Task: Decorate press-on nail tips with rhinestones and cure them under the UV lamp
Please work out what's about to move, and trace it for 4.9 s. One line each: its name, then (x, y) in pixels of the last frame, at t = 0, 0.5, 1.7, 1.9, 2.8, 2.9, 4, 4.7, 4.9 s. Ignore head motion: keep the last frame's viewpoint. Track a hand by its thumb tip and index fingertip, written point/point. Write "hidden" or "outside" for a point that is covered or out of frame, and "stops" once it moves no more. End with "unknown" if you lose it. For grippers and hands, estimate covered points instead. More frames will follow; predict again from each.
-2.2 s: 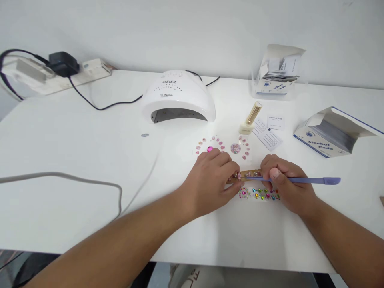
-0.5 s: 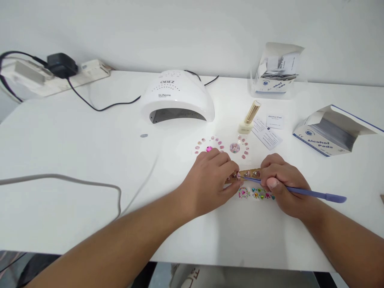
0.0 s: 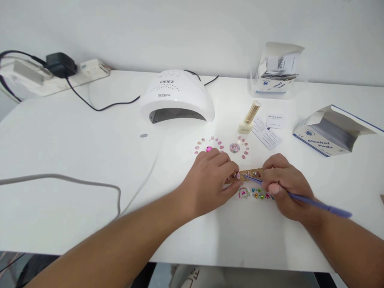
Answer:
purple tweezers: (296, 196) (285, 224) (277, 233) (278, 232) (275, 230) (274, 230) (276, 228) (274, 231) (270, 230)
right hand: (266, 188)/(267, 195) (250, 205)/(259, 207) (247, 214)/(259, 212) (247, 211)/(260, 211) (245, 210)/(258, 210) (243, 213)/(257, 211) (243, 214)/(257, 209) (248, 203)/(258, 211) (246, 203)/(257, 212)

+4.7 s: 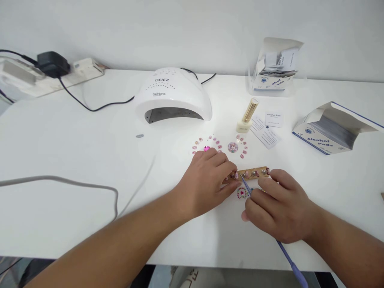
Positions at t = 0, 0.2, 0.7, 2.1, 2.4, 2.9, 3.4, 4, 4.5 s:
purple tweezers: (273, 232) (269, 231) (264, 239) (279, 183) (267, 189) (212, 163) (231, 156) (235, 161) (208, 150)
left hand: (237, 178)/(231, 178) (237, 179)/(232, 178) (233, 177)/(230, 178) (243, 200)/(249, 191) (285, 235)/(267, 241) (236, 179)/(235, 185) (239, 177)/(232, 184) (239, 177)/(230, 184) (237, 177)/(226, 189)
right hand: (246, 204)/(257, 211) (245, 203)/(256, 213) (240, 209)/(251, 214) (273, 167)/(266, 167) (258, 174)/(253, 167) (243, 191)/(244, 169) (236, 181)/(243, 177) (236, 177)/(245, 183) (235, 179)/(244, 183)

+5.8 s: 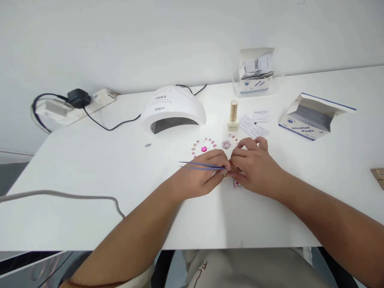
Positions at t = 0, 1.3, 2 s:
purple tweezers: (204, 166) (236, 180) (292, 153)
left hand: (223, 172)/(229, 174) (232, 201)/(224, 217) (212, 156)/(199, 139)
right hand: (229, 170)/(236, 173) (238, 177)/(228, 184) (275, 153)/(264, 146)

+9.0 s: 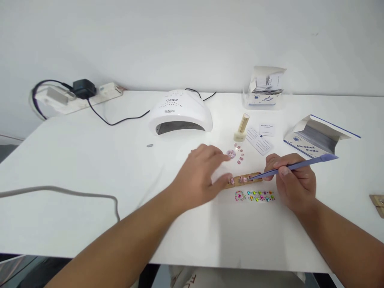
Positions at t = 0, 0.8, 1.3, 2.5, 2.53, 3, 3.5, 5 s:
purple tweezers: (295, 166) (283, 164) (281, 164) (282, 163) (282, 163) (281, 162) (281, 163) (263, 172)
left hand: (227, 171)/(228, 160) (240, 183)/(240, 180) (240, 182)/(239, 181) (240, 182)/(239, 181) (240, 182)/(239, 181) (241, 182)/(239, 181) (240, 181)/(239, 181) (266, 208)/(260, 214)
right hand: (281, 168)/(276, 170) (270, 166)/(264, 170) (270, 165)/(264, 169) (272, 164)/(266, 167) (272, 164)/(266, 168) (270, 163)/(265, 167) (271, 163)/(267, 168) (257, 173)/(241, 171)

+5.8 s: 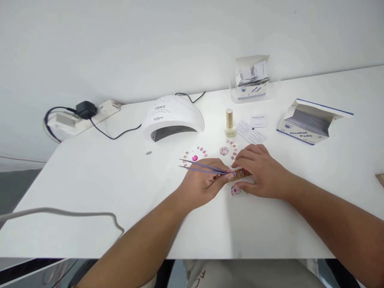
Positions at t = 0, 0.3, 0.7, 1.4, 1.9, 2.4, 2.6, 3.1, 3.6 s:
purple tweezers: (206, 167) (210, 169) (213, 168) (215, 169) (215, 172) (191, 162) (187, 154) (243, 178) (202, 161)
left hand: (231, 175)/(232, 178) (233, 175)/(234, 179) (234, 173)/(234, 178) (238, 174)/(235, 180) (236, 172)/(235, 178) (227, 167)/(228, 175) (221, 167)/(221, 175) (238, 199)/(219, 216) (226, 174)/(227, 180)
right hand: (237, 183)/(234, 171) (236, 177)/(236, 178) (236, 177)/(240, 179) (236, 177)/(239, 179) (236, 177)/(241, 179) (236, 180)/(237, 178) (236, 180)/(236, 172) (241, 183)/(226, 186) (236, 182)/(235, 166)

